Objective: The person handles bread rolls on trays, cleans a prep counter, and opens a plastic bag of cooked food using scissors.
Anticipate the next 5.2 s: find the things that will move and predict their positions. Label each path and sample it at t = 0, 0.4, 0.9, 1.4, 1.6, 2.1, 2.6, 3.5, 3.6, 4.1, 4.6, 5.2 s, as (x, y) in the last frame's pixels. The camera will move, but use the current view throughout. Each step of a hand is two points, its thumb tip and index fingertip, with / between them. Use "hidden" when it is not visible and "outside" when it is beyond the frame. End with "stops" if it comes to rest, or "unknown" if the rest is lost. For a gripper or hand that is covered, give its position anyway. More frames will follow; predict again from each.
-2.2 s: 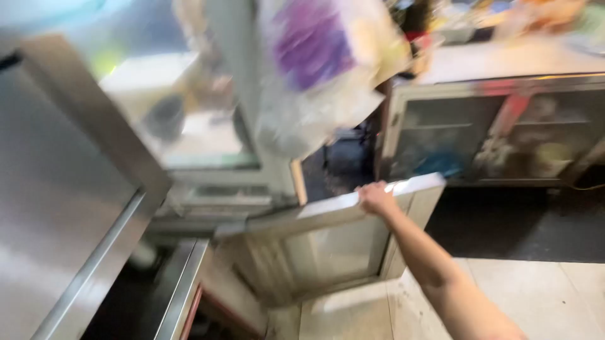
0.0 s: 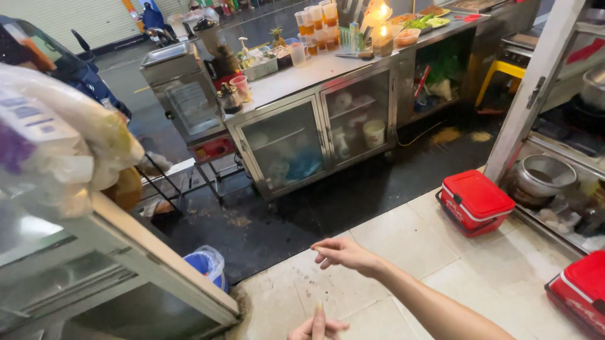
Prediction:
left hand: (321, 311)/(333, 324) (377, 198)/(367, 178) (363, 181)/(372, 185) (335, 143)/(337, 140) (347, 116)/(348, 115) (352, 104)/(349, 106) (334, 89)/(333, 89) (324, 89)/(320, 93) (321, 90)/(317, 94) (312, 138)/(310, 143) (317, 248)/(310, 252) outside
right hand: (319, 249)/(313, 250) (356, 187)/(335, 193) (384, 131)/(377, 133) (449, 107)/(443, 110) (434, 89)/(429, 92) (385, 82)/(381, 85) (355, 62)/(357, 62) unknown

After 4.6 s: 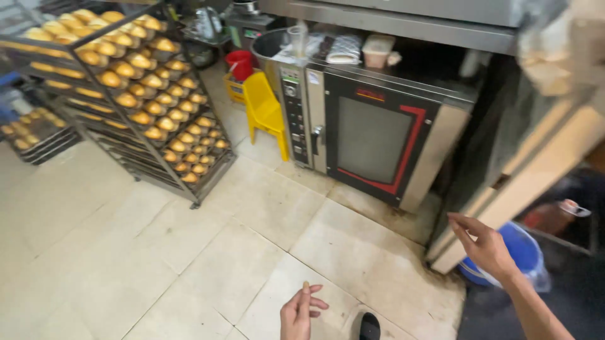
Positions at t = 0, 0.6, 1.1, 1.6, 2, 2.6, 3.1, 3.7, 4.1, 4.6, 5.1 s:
dark patterned cloth: (323, 47) (323, 47) (323, 47) (315, 32) (337, 38) (397, 225) outside hidden hidden hidden hidden
left hand: (305, 284)/(318, 286) (257, 189)/(267, 191) (257, 98)/(267, 98) (265, 123)/(268, 127) (301, 83)/(305, 76) (406, 226)/(415, 229) outside unknown
right hand: (454, 227)/(451, 214) (321, 87)/(320, 84) (314, 52)/(320, 45) (317, 36)/(323, 31) (336, 41)/(349, 30) (431, 222)/(452, 217) outside unknown

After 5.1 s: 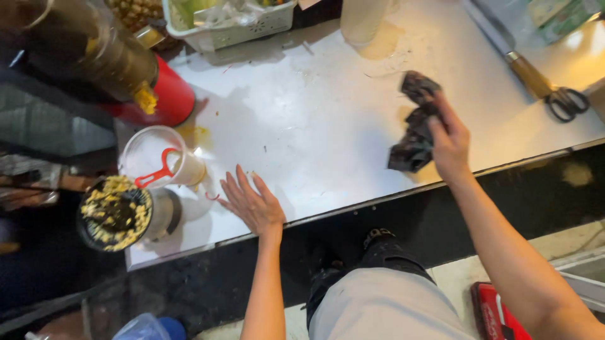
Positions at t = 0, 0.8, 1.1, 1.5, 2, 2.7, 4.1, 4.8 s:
dark patterned cloth: (417, 123) (356, 93) (302, 127) (307, 69) (282, 81) (216, 144) (249, 166) (266, 162)
black-handled scissors: (556, 95) (556, 95) (556, 95) (556, 95) (556, 95) (556, 95) (556, 95) (541, 105)
left hand: (257, 177)/(238, 166) (266, 175)/(238, 165) (251, 188)/(220, 183) (249, 189)/(219, 184) (250, 189)/(221, 184) (248, 190)/(219, 184) (244, 186)/(231, 176) (264, 182)/(245, 178)
right hand: (433, 120)/(438, 93) (359, 106)/(341, 89) (310, 115)/(297, 95) (310, 62)/(301, 43) (299, 70)/(286, 51) (235, 138)/(208, 135) (523, 107)/(525, 93) (549, 124)/(553, 102)

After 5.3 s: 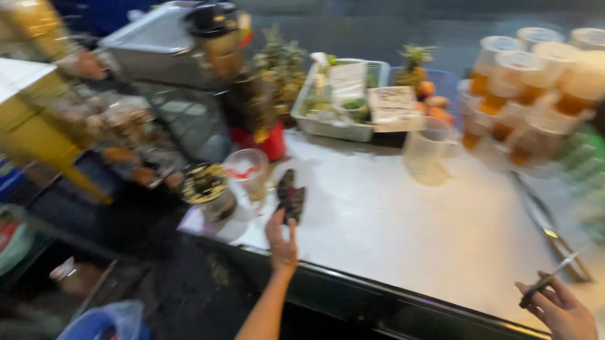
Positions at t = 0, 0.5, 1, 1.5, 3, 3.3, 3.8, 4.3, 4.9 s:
dark patterned cloth: (290, 197) (229, 215) hidden hidden hidden hidden hidden hidden hidden
black-handled scissors: (552, 276) (179, 216) (55, 200) (32, 142) outside outside outside outside outside
left hand: (291, 222)/(282, 211) (160, 328)/(175, 324) (35, 319)/(57, 308) (8, 270)/(33, 263) outside outside outside outside outside
right hand: (533, 290)/(538, 276) (173, 231)/(183, 213) (47, 213)/(59, 211) (20, 143)/(36, 154) outside outside outside outside outside

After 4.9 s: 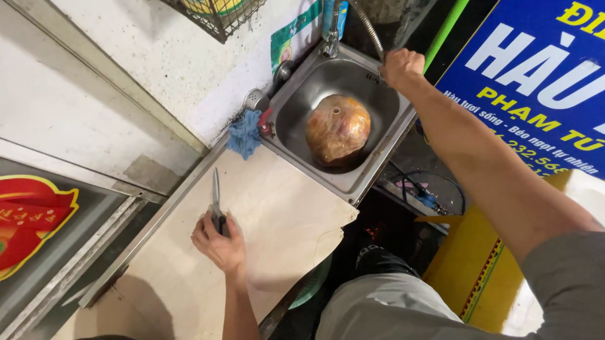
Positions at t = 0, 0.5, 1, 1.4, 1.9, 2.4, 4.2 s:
black-handled scissors: (216, 208) (215, 211) (208, 222) (208, 222) (208, 222) (208, 222) (169, 257)
flexible metal faucet spout: (369, 28) (365, 41) stops
plastic-wrapped round cooked meat: (337, 130) (337, 130) (336, 135) (334, 132) (337, 125) (334, 109) (249, 179)
left hand: (230, 215)/(209, 211) (229, 218)/(204, 215) (305, 142)/(287, 134) (300, 128)/(315, 123) (300, 123)/(313, 118) (292, 90)/(289, 93) (177, 255)/(181, 260)
right hand: (376, 70)/(391, 65) (373, 83)/(389, 70) (360, 106)/(349, 112) (350, 106)/(338, 117) (328, 96)/(318, 112) (312, 100)/(301, 119) (340, 155)/(330, 132)

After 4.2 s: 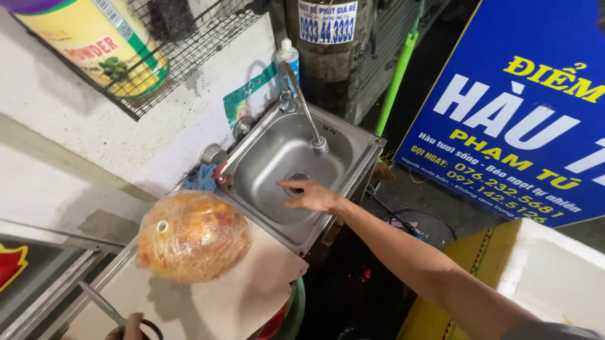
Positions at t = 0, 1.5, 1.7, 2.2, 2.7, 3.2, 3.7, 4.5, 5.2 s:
black-handled scissors: (118, 318) (278, 216) (265, 205) (269, 227) (259, 285) (256, 268) (248, 252) (235, 224) (233, 220)
left hand: (117, 319)/(121, 325) (191, 275)/(190, 208) (207, 264)/(179, 205) (187, 272)/(147, 205) (183, 275)/(155, 202) (187, 268)/(159, 196) (182, 268)/(147, 199) (189, 264)/(136, 204) (182, 263)/(128, 205)
right hand: (288, 209)/(278, 186) (237, 260)/(243, 239) (231, 243)/(235, 224) (224, 273)/(229, 261) outside/(209, 334) (209, 314)/(202, 316) (195, 297)/(191, 298) (165, 266)/(190, 279) (159, 268)/(190, 280)

